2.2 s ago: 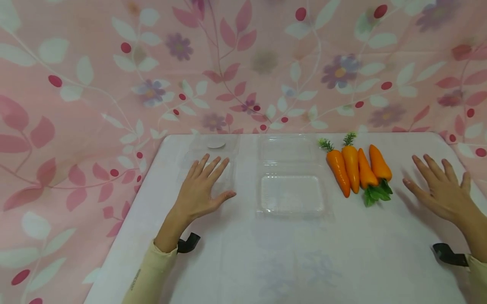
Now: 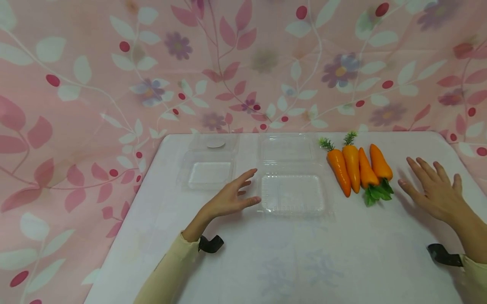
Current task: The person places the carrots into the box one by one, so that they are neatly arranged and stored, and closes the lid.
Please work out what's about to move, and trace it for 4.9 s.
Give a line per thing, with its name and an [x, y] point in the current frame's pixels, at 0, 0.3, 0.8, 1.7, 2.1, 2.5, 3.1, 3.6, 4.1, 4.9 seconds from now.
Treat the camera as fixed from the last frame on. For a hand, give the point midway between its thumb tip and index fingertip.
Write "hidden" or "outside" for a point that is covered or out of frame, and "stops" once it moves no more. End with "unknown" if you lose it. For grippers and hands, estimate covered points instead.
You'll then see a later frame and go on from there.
orange toy carrot with broad leaves: [380, 165] [380, 165] [380, 165] [380, 165] [380, 165] [380, 165] [380, 165] [380, 165] [386, 167] [397, 169]

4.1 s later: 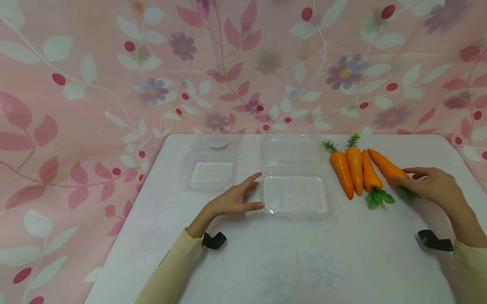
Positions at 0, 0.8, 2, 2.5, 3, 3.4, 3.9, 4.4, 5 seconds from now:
orange toy carrot with broad leaves: [390, 170] [401, 172] [402, 167] [401, 166] [399, 163] [396, 162] [396, 161] [398, 161] [394, 157]
right hand: [404, 178] [417, 178] [424, 168] [416, 168] [412, 167] [411, 162] [406, 158] [404, 160] [398, 157]

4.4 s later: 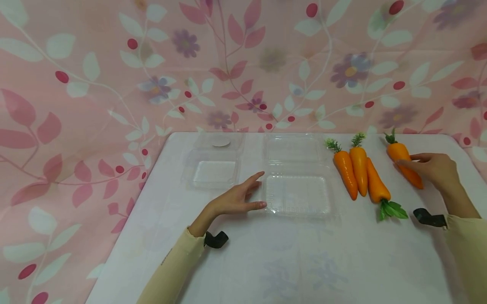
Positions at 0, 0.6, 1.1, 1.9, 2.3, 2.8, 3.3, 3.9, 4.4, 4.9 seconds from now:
orange toy carrot with broad leaves: [403, 161] [399, 158] [377, 162] [341, 170] [323, 175] [310, 183] [301, 192] [299, 202] stops
right hand: [410, 161] [404, 157] [378, 163] [340, 171] [321, 177] [306, 186] [299, 195] [295, 205] [296, 207] [304, 194]

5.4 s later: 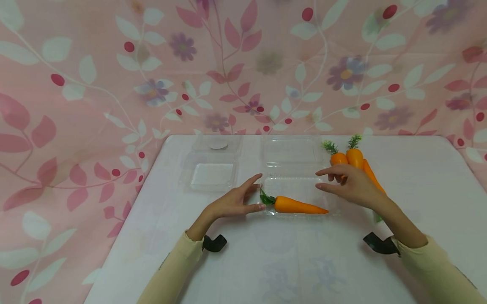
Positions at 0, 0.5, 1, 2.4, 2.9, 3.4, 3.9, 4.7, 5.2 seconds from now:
orange toy carrot with broad leaves: [374, 181] [374, 181] [374, 181] [374, 181] [373, 184] [375, 183] [383, 178] [390, 174] [393, 173]
right hand: [317, 183] [334, 175] [355, 172] [374, 181] [378, 185] [382, 183] [389, 179] [398, 174] [399, 173]

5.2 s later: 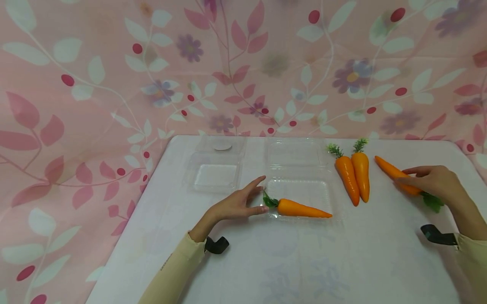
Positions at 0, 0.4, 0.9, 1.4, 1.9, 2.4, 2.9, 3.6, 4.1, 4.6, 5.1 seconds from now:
orange toy carrot with broad leaves: [401, 177] [403, 177] [407, 178] [410, 179] [410, 181] [405, 180] [400, 178] [401, 178] [403, 179] [397, 172] [372, 173]
right hand: [406, 177] [409, 178] [411, 179] [417, 180] [418, 179] [420, 174] [416, 177] [410, 179] [410, 177] [399, 171] [372, 172]

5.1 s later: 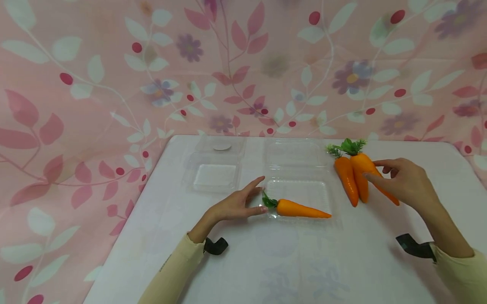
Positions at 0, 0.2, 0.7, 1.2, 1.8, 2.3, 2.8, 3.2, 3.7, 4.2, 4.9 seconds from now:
orange toy carrot with broad leaves: [371, 174] [362, 174] [344, 174] [325, 178] [309, 183] [304, 188] [303, 194] stops
right hand: [370, 173] [362, 173] [342, 174] [321, 178] [305, 185] [300, 190] [298, 196] [298, 196] [311, 178] [325, 153] [328, 152]

